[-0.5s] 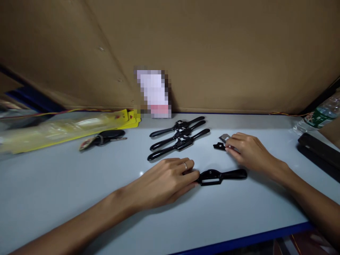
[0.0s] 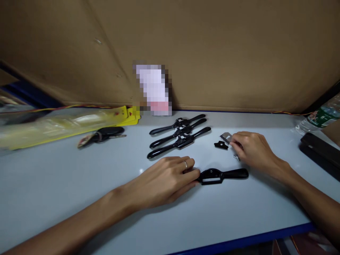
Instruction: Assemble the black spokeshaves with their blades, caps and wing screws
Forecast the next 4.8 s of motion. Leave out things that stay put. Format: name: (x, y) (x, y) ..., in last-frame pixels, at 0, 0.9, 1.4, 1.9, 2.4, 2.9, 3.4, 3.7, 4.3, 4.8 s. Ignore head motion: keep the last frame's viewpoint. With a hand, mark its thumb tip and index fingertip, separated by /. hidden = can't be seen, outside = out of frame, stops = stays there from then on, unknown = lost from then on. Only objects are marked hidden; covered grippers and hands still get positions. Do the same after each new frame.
slotted steel blade: (226, 137) (226, 137) (226, 137) (226, 137) (226, 137) (223, 141) (213, 166) (211, 171) stops
small black cap: (221, 145) (221, 144) (220, 151) (220, 162) (238, 137) stops
left hand: (197, 179)/(191, 181) (198, 179)/(191, 181) (197, 179)/(194, 179) (197, 177)/(194, 179) (197, 178)/(190, 180) (198, 177)/(191, 179) (196, 176)/(196, 176) (194, 175)/(197, 175) stops
right hand: (234, 142)/(234, 149) (222, 145)/(220, 142) (223, 153)/(214, 149) (223, 154)/(214, 154) (239, 132)/(237, 132) (226, 143)/(227, 140) (215, 160)/(218, 162) (213, 164)/(215, 170) (213, 166)/(211, 172) (213, 165)/(211, 172)

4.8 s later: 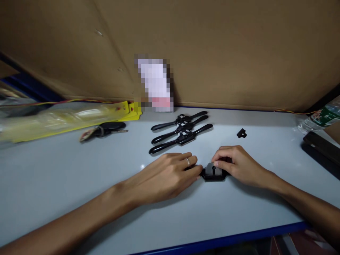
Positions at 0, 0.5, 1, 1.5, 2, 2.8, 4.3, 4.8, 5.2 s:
small black cap: (242, 133) (239, 136) (237, 139) (212, 168) (213, 173) stops
silver wing screw: (239, 154) (239, 154) (239, 154) (239, 154) (239, 154) (235, 154) (214, 167) stops
left hand: (200, 173)/(200, 172) (198, 173)/(198, 172) (198, 174)/(196, 174) (198, 173)/(196, 175) (198, 174)/(196, 174) (198, 173)/(199, 172) (195, 171)/(202, 171) stops
right hand: (215, 162)/(212, 169) (229, 138)/(229, 144) (233, 135)/(238, 139) (216, 164)/(221, 168) (230, 143)/(231, 148) (238, 157)/(235, 160) (212, 167)/(213, 171) (213, 166)/(218, 171) (215, 163)/(219, 170)

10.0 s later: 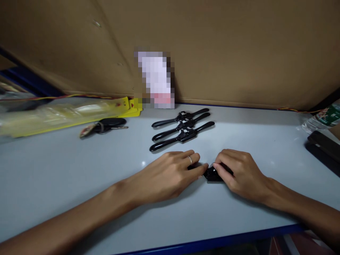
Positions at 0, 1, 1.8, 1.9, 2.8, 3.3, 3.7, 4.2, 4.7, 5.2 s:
right hand: (216, 163)/(218, 172) (215, 163)/(214, 170) (214, 164)/(218, 171) (214, 165)/(215, 172) (215, 166)/(221, 175) (215, 164)/(222, 173) (214, 167)/(212, 172) (216, 165)/(220, 173) (229, 176)/(218, 170) (229, 173)/(218, 170)

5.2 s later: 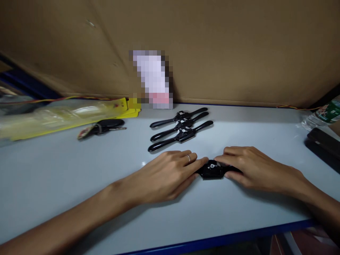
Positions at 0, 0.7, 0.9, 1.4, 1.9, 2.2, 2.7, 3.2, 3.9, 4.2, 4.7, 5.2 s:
left hand: (196, 171)/(207, 163) (194, 170)/(200, 171) (192, 170)/(200, 170) (191, 170)/(201, 169) (193, 171)/(201, 170) (191, 171)/(198, 173) (192, 171)/(200, 171) (191, 171)/(201, 170) (192, 171)/(200, 171) (191, 171)/(201, 170) (190, 170)/(201, 169) (196, 170)/(203, 167)
right hand: (228, 171)/(217, 169) (228, 172)/(225, 173) (228, 173)/(225, 173) (218, 165)/(217, 168) (214, 162)/(218, 167) (211, 171)/(214, 173) (211, 166)/(217, 172) (213, 170)/(218, 174) (212, 171)/(213, 173) (214, 167)/(217, 170) (210, 166)/(217, 169) (235, 139)/(240, 147)

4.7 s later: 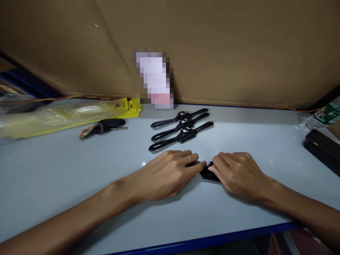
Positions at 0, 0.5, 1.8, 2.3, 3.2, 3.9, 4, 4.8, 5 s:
small black cap: (210, 170) (210, 170) (210, 170) (212, 169) (212, 167) (213, 165) (214, 165) (216, 164) (221, 158)
silver wing screw: (213, 166) (214, 167) (214, 167) (214, 166) (214, 165) hidden hidden hidden (226, 159)
right hand: (210, 166)/(217, 169) (235, 140)/(239, 148) (221, 164)/(217, 166) (216, 166)/(210, 167) (216, 165)/(214, 166) (211, 173)/(213, 173) (212, 169)/(216, 171) (212, 172)/(215, 173) (212, 170)/(214, 170)

